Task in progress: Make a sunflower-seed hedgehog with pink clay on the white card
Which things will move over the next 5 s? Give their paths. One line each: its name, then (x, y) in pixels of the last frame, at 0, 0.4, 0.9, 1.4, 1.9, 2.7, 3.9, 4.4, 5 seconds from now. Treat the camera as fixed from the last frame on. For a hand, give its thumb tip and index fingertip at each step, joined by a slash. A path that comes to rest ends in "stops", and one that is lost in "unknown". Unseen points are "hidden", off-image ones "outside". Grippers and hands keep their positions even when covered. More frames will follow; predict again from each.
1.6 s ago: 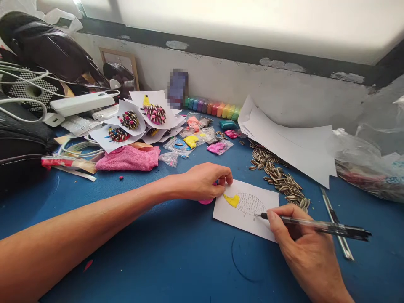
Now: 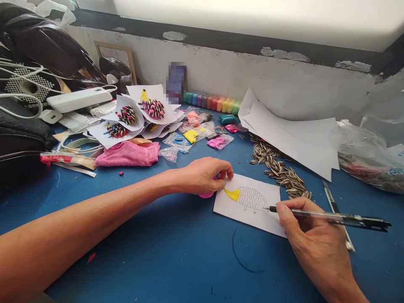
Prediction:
black and clear pen: (326, 218) (324, 216) (330, 216) (324, 216) (327, 216) (326, 215) (309, 226) (320, 239) hidden
lump of pink clay: (206, 195) (206, 195) (206, 195) (206, 195) (206, 195) (206, 195) (207, 168) (243, 196) (273, 205)
left hand: (221, 182)/(230, 181) (222, 182)/(231, 181) (220, 183)/(229, 182) (220, 182)/(229, 182) (220, 182)/(229, 182) (221, 182)/(229, 181) (228, 139)/(229, 157) (253, 183)/(259, 171) (285, 195)/(266, 190)
right hand: (279, 202)/(280, 214) (276, 205)/(277, 216) (280, 204)/(281, 216) (277, 203)/(276, 214) (280, 204)/(279, 216) (280, 205)/(281, 217) (289, 219)/(321, 243) (308, 206)/(306, 220) (269, 192)/(260, 205)

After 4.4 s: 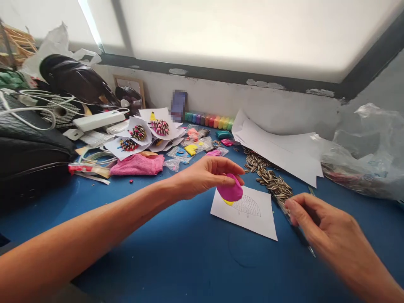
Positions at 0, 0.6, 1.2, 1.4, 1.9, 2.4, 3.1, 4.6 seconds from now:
lump of pink clay: (230, 189) (249, 190) (251, 202) (249, 209) (245, 216) (249, 219) (252, 214) (253, 204)
left hand: (241, 184)/(246, 174) (262, 189)/(252, 189) (258, 206)/(252, 198) (256, 197)/(252, 204) (256, 206)/(251, 214) (264, 206)/(255, 211) (265, 207)/(252, 210) (256, 195)/(250, 196)
right hand: (284, 201)/(288, 216) (252, 189)/(248, 203) (253, 206)/(248, 207) (251, 210)/(246, 214) (249, 213)/(239, 198) (252, 212)/(241, 195) (258, 205)/(247, 204) (255, 203)/(254, 214)

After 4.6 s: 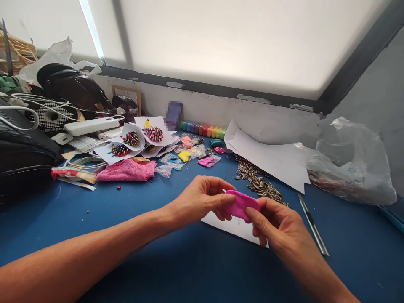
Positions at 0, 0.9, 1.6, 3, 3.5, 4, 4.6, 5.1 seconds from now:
lump of pink clay: (242, 205) (243, 214) (243, 218) (238, 211) (238, 213) (236, 208) (236, 206) (240, 204)
left hand: (245, 196)/(241, 199) (252, 225)/(246, 210) (246, 219)/(239, 217) (250, 198)/(243, 199) (246, 208)/(242, 211) (243, 208)/(239, 205) (251, 200)/(245, 202) (243, 213)/(243, 200)
right hand: (244, 204)/(244, 217) (244, 206)/(243, 213) (244, 206)/(241, 213) (239, 215)/(237, 219) (247, 205)/(241, 203) (248, 204)/(245, 211) (247, 205)/(248, 223) (251, 201)/(246, 212)

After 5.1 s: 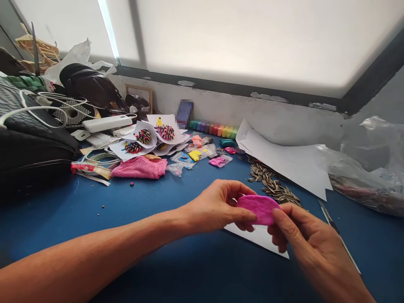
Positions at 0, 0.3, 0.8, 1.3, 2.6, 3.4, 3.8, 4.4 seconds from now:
lump of pink clay: (258, 210) (263, 214) (262, 212) (274, 215) (251, 212) stops
left hand: (264, 221)/(262, 206) (268, 217)/(260, 213) (268, 207)/(262, 208) (240, 206)/(251, 199) (225, 217)/(247, 209) stops
right hand: (272, 207)/(265, 218) (257, 220)/(252, 216) (262, 214)/(256, 216) (282, 200)/(274, 201) (257, 205)/(249, 203) (253, 227)/(247, 213) (248, 233)/(242, 211) (240, 232)/(237, 213)

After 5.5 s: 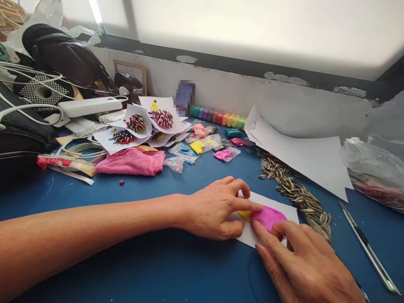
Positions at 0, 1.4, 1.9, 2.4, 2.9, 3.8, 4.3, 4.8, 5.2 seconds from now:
left hand: (240, 224)/(266, 212) (237, 222)/(272, 199) (237, 222)/(275, 201) (238, 222)/(272, 203) (239, 224)/(272, 202) (264, 249)/(279, 201) (265, 249)/(277, 209) (263, 244)/(279, 197) (260, 244)/(279, 195)
right hand: (262, 248)/(253, 220) (272, 222)/(277, 204) (304, 222)/(284, 211) (301, 227)/(280, 212) (300, 230)/(278, 213) (296, 225)/(277, 219) (291, 226)/(270, 211) (276, 225)/(265, 208) (277, 223)/(267, 205)

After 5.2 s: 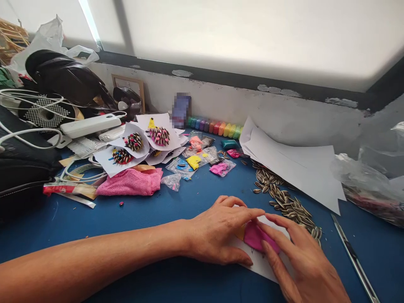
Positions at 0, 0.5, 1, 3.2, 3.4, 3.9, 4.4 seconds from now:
lump of pink clay: (258, 238) (268, 244) (264, 240) (267, 243) (269, 246) (266, 244) (268, 248)
left hand: (250, 265)/(269, 216) (250, 263)/(276, 248) (252, 258)/(278, 250) (249, 266)/(280, 254) (247, 261)/(283, 252) (287, 258)/(291, 252) (289, 240)/(272, 238)
right hand: (267, 244)/(257, 225) (285, 260)/(274, 250) (275, 254)/(286, 251) (308, 234)/(297, 234) (301, 234)/(287, 227) (279, 248)/(277, 243) (287, 249)/(281, 231)

